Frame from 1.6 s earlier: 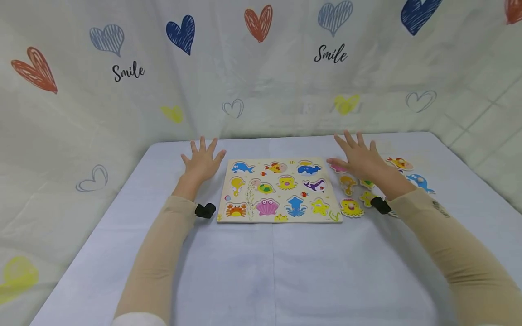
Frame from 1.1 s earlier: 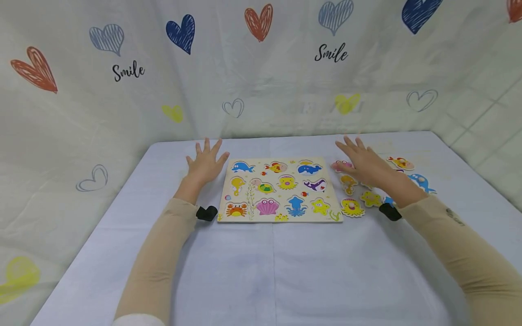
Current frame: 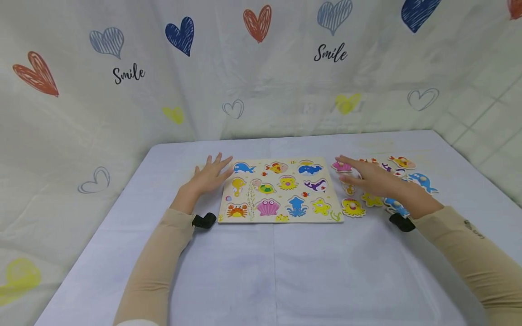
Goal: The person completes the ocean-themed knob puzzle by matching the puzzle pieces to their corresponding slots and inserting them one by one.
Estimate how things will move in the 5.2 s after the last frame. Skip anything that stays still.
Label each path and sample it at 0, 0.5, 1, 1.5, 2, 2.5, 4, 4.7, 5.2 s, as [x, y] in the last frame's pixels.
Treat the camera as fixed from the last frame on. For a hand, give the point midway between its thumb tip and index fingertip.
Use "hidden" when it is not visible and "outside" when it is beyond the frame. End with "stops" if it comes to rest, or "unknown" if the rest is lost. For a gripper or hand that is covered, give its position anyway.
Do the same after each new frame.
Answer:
yellow seahorse puzzle piece: [349, 186] [349, 186] [349, 186] [348, 185] [347, 185] [347, 184] [304, 177] [276, 179] [260, 184]
right hand: [344, 169] [347, 171] [350, 180] [353, 184] [354, 185] [354, 183] [310, 179] [282, 180] [265, 180]

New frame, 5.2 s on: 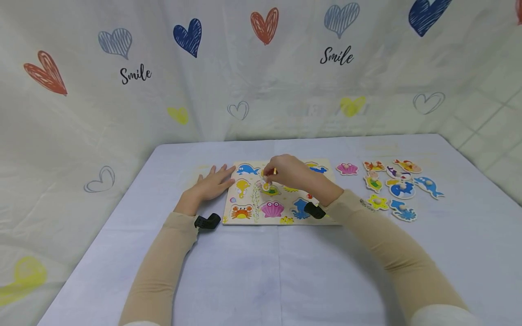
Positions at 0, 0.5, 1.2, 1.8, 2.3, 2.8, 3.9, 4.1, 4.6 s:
yellow seahorse puzzle piece: [266, 186] [252, 189] [243, 189] stops
right hand: [271, 181] [257, 184] [248, 185] [246, 186] [245, 187] [245, 185] [282, 171] [293, 165] [320, 155]

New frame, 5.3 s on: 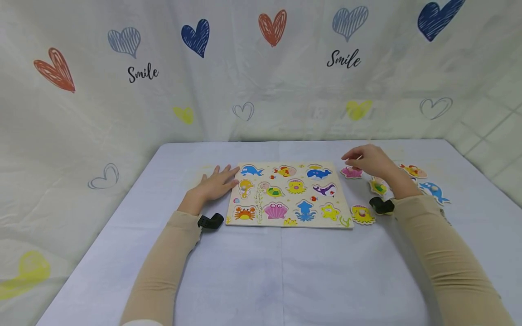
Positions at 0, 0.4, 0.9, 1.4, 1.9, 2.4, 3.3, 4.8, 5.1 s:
pink shell puzzle piece: [352, 172] [352, 172] [352, 172] [351, 172] [351, 172] [352, 167] [336, 172] [289, 201] [281, 206]
right hand: [352, 161] [359, 169] [357, 170] [357, 171] [359, 171] [360, 166] [343, 172] [296, 202] [287, 205]

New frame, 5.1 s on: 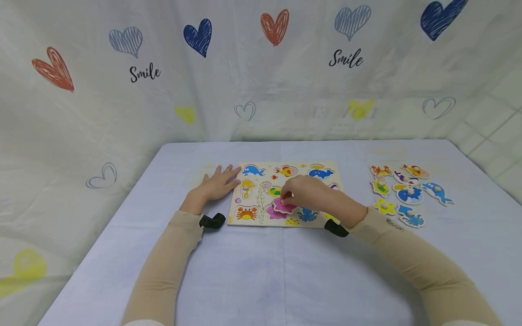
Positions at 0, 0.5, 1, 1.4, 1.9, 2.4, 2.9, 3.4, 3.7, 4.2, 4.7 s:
right hand: [289, 205] [283, 209] [283, 210] [281, 211] [282, 211] [281, 212] [285, 205] [310, 186] [336, 176] [373, 175] [388, 183]

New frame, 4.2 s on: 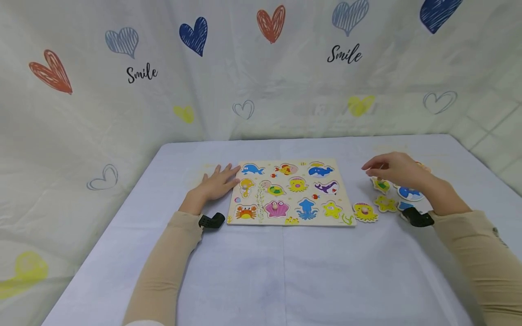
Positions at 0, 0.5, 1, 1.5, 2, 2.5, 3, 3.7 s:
green and yellow turtle puzzle piece: [381, 184] [381, 184] [380, 184] [380, 184] [373, 181] [352, 181] [331, 182] [298, 187]
right hand: [373, 172] [388, 180] [389, 183] [390, 183] [381, 180] [359, 181] [336, 182] [305, 186]

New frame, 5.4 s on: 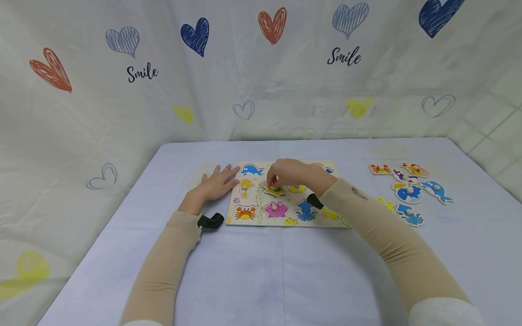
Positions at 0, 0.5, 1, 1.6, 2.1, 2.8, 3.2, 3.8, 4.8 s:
right hand: [277, 191] [276, 191] [276, 190] [276, 190] [276, 190] [276, 190] [276, 190] [277, 191] [310, 168]

